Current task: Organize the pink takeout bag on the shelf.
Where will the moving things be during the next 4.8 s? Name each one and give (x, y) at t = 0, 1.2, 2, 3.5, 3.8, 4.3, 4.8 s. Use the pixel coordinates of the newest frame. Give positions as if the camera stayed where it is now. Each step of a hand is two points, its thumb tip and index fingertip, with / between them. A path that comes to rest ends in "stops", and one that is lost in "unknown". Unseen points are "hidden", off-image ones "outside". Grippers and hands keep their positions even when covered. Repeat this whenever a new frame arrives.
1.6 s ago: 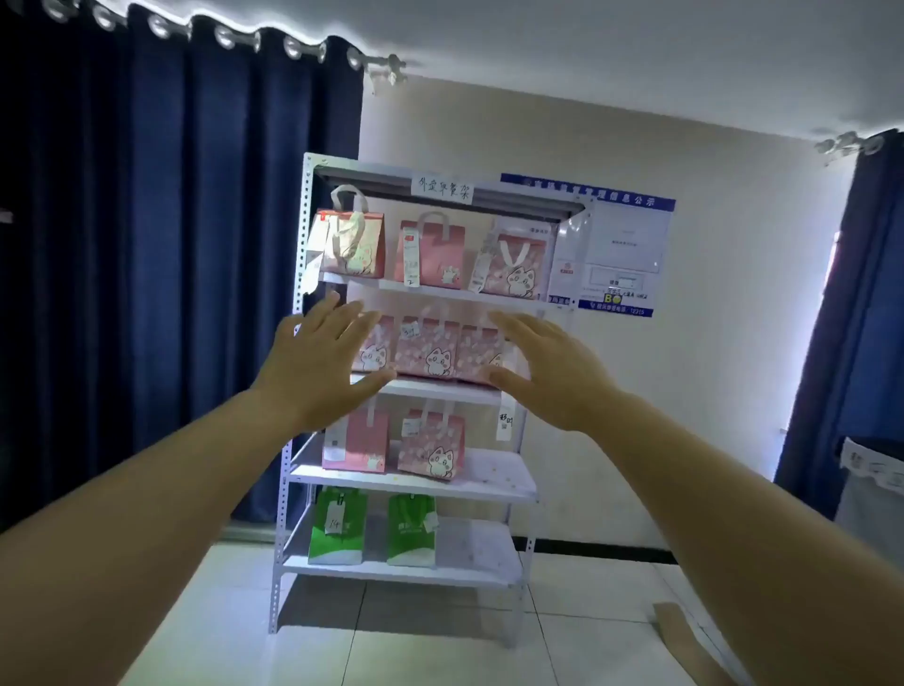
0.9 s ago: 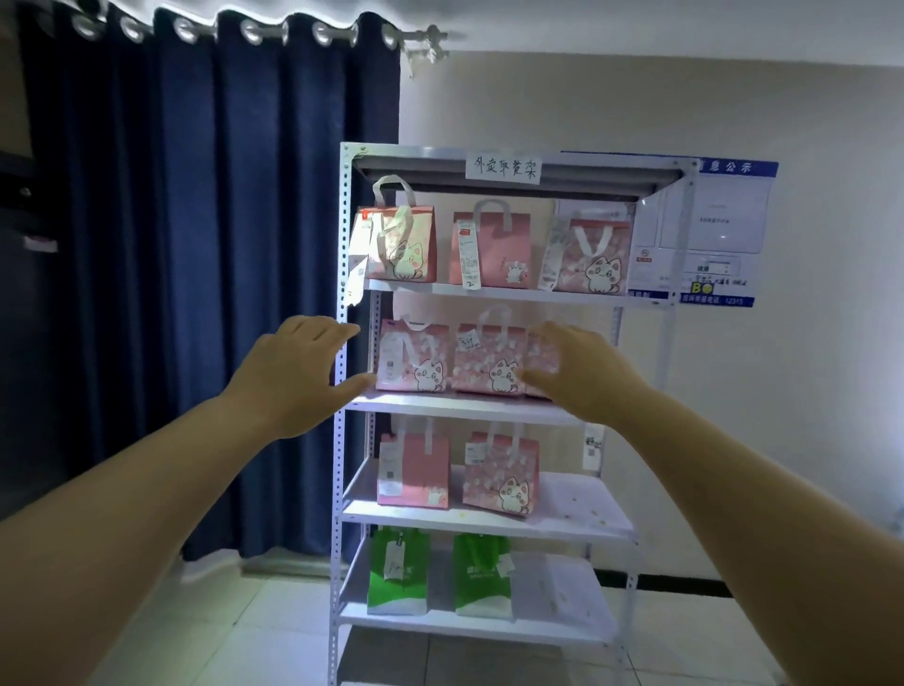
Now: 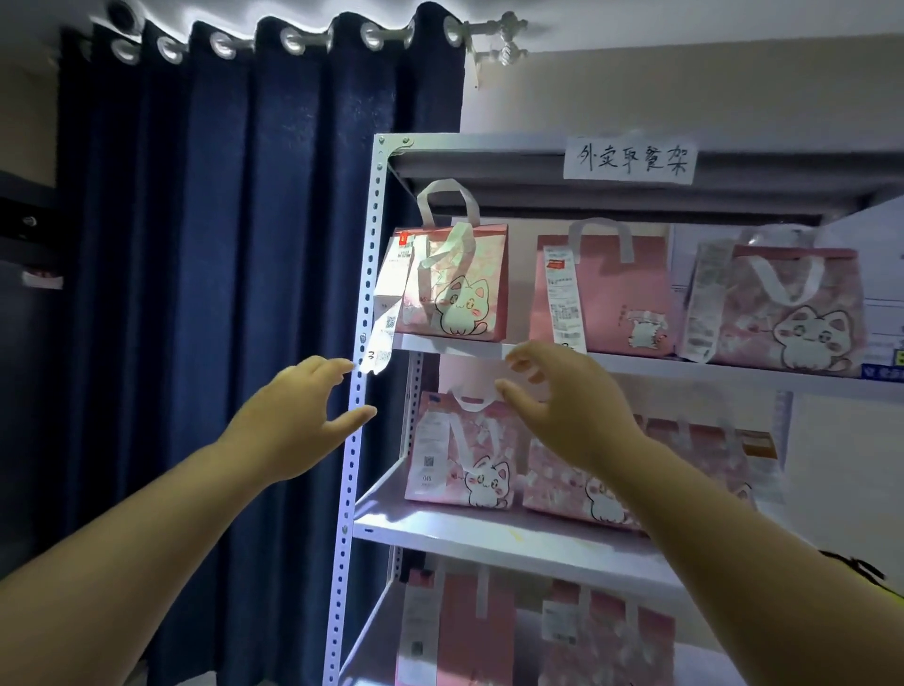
left hand: (375, 403)/(355, 355) (388, 333)/(386, 313) (385, 344)/(373, 329) (563, 317)/(542, 283) (554, 322)/(539, 287) (543, 311)/(529, 284) (632, 332)/(628, 323)
right hand: (494, 383)/(502, 358) (494, 310)/(513, 302) (485, 313)/(493, 289) (629, 316)/(670, 284) (623, 323)/(659, 296) (629, 318)/(662, 293) (698, 330)/(704, 331)

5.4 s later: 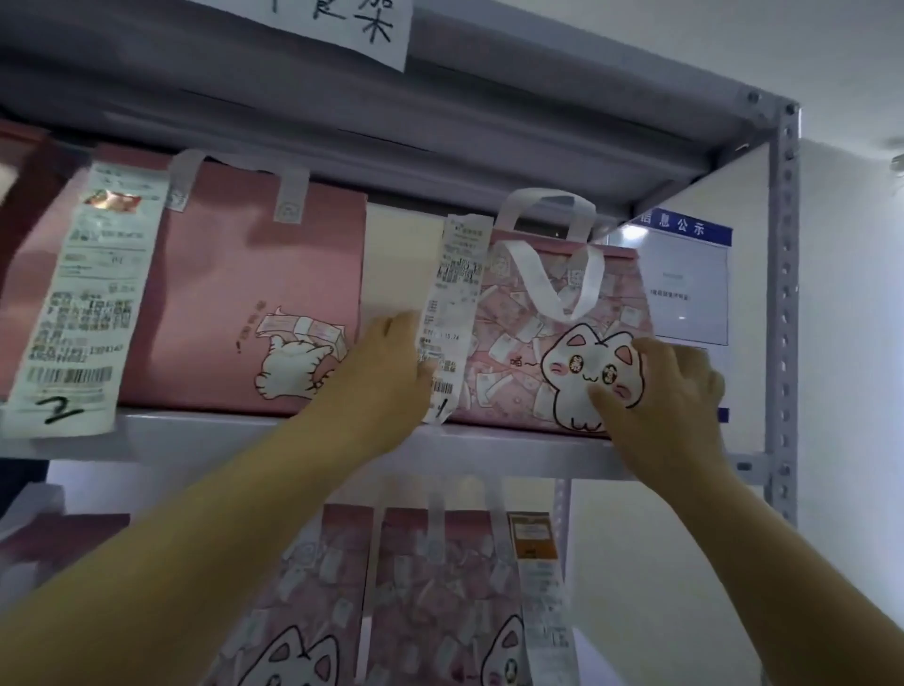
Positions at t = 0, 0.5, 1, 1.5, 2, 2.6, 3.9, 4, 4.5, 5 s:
left hand: (429, 356)/(423, 328) (438, 362)/(447, 338) (452, 372)/(441, 323) (211, 536)/(218, 456) unknown
right hand: (593, 387)/(634, 342) (602, 379)/(642, 336) (618, 371)/(658, 336) (431, 449)/(455, 429) outside outside outside outside outside/(269, 685) (317, 657)/(352, 613)

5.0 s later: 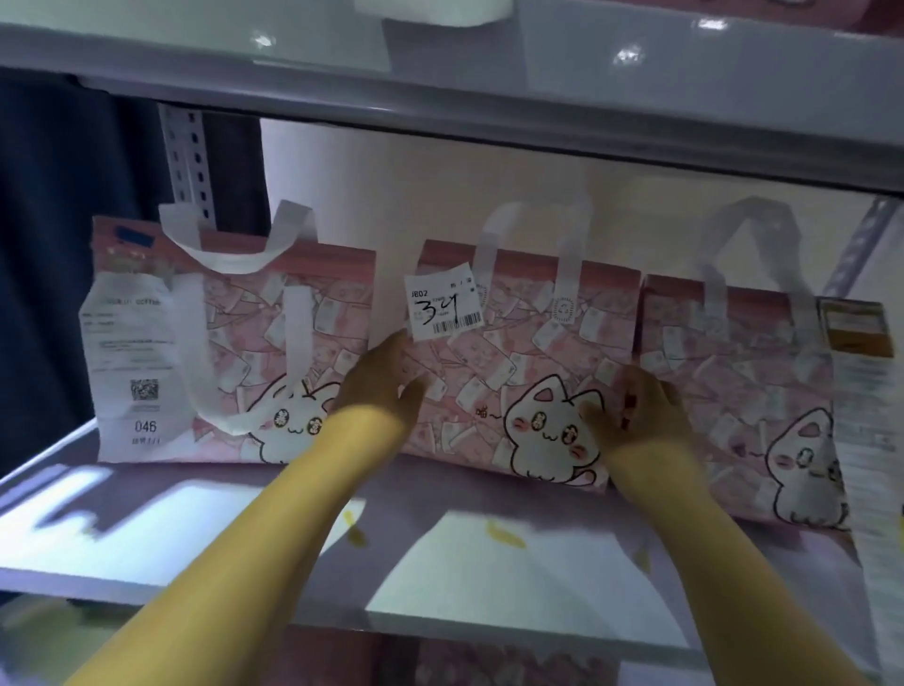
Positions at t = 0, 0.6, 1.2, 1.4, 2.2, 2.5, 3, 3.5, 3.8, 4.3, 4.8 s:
pink cat-print bag with long receipt and orange sticker: (749, 403) (749, 403) (749, 403) (749, 403) (735, 395) (739, 396) (733, 396) (804, 424) outside outside hidden
left hand: (424, 371)/(413, 322) (399, 393)/(396, 356) (542, 465)/(543, 445) (624, 513)/(620, 498) (680, 490)/(644, 434) (669, 480)/(634, 428) (649, 457)/(634, 419) (709, 459)/(685, 415) (795, 531)/(777, 467) outside unknown
right hand: (588, 406)/(617, 374) (586, 410)/(615, 372) (681, 516)/(685, 503) (779, 577)/(782, 574) (884, 566)/(879, 522) (884, 554)/(883, 512) (875, 484)/(869, 463) outside outside unknown

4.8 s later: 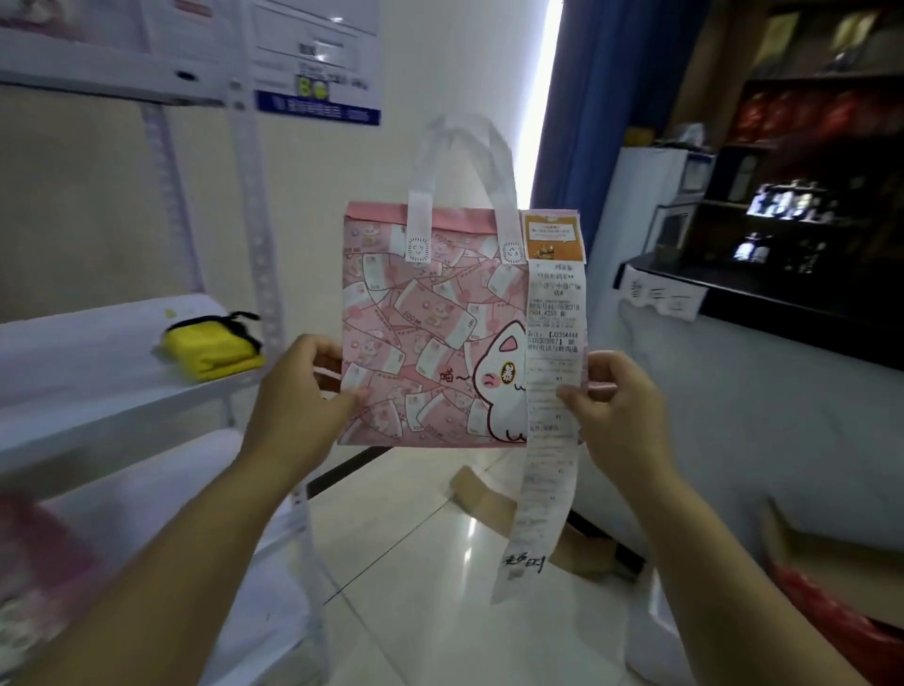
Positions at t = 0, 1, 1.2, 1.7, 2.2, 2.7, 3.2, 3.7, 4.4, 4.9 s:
pink cat-print bag with long receipt and orange sticker: (459, 328) (647, 237) (658, 227) (687, 220) (692, 225) (696, 223) (696, 223) (696, 223) hidden hidden
left hand: (371, 388)/(351, 364) (592, 263)/(583, 249) (605, 254)/(598, 241) (638, 242)/(633, 230) (646, 248)/(641, 236) (646, 246)/(639, 236) (629, 252)/(623, 244) (544, 281)/(537, 274) (402, 382)/(387, 375) outside
right hand: (561, 382)/(569, 372) (697, 280)/(707, 275) (703, 265)/(712, 259) (720, 251)/(729, 245) (720, 255)/(727, 247) (727, 248)/(738, 241) (689, 255)/(694, 254) (593, 284)/(598, 283) (473, 349)/(469, 344) (165, 588)/(176, 567)

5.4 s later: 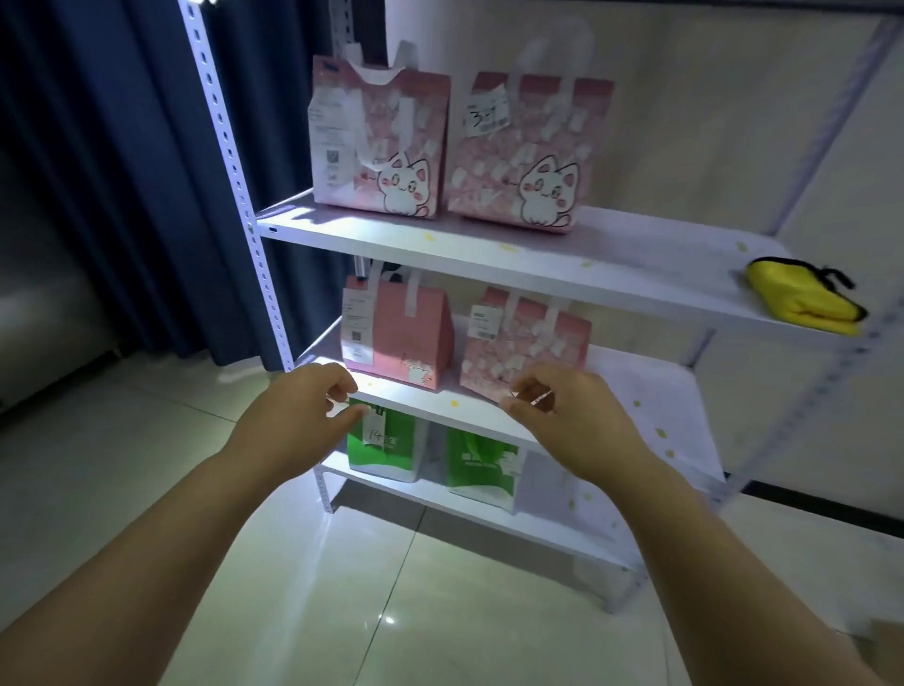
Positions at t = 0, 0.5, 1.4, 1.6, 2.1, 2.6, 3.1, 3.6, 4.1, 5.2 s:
pink cat-print bag with small J8022 label: (523, 347) (523, 347) (523, 347) (523, 347) (523, 347) (523, 347) (523, 347) (540, 356) (538, 357) (557, 350)
left hand: (368, 406)/(357, 394) (335, 357)/(327, 352) (335, 354)/(334, 352) (340, 354)/(347, 349) (328, 351)/(336, 343) (353, 360)/(354, 347) (440, 372)/(443, 361) (475, 364)/(470, 339) (473, 372)/(473, 354) (371, 418)/(374, 405)
right hand: (500, 396)/(509, 391) (421, 344)/(427, 345) (418, 375)/(441, 364) (419, 377)/(438, 365) (408, 373)/(427, 355) (412, 362)/(420, 352) (506, 394)/(516, 386) (538, 400)/(564, 385) (546, 388)/(559, 369) (434, 422)/(438, 415)

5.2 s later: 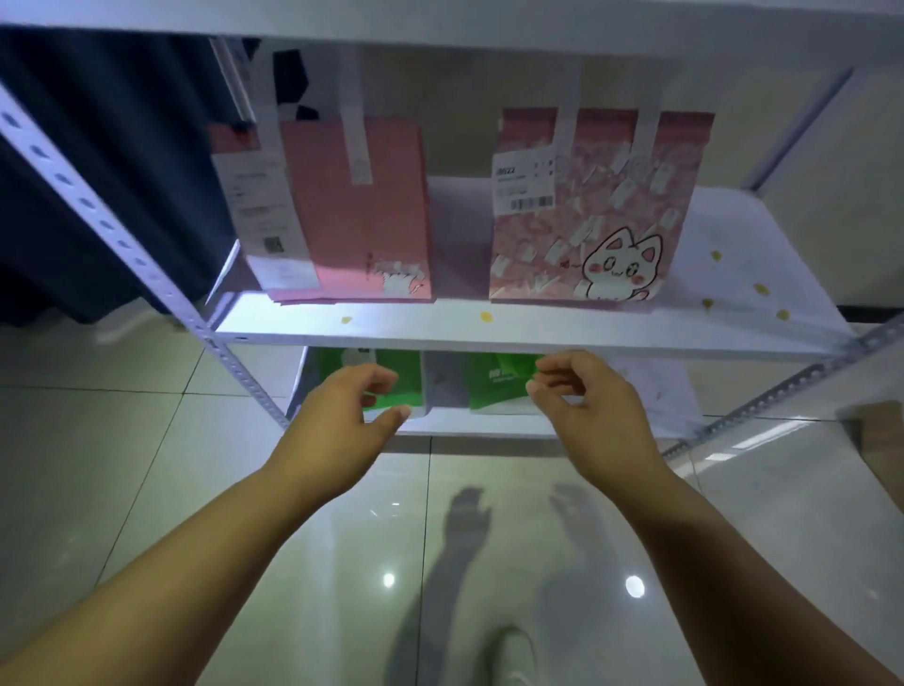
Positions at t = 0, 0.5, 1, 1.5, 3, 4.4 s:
left hand: (407, 403)/(399, 373) (356, 448)/(348, 432) (346, 434)/(340, 420) (348, 411)/(330, 386) (484, 405)/(474, 379) (533, 402)/(531, 378)
right hand: (530, 381)/(534, 368) (453, 435)/(452, 425) (419, 427)/(419, 423) (411, 400)/(428, 376) (548, 408)/(570, 391) (592, 410)/(593, 399)

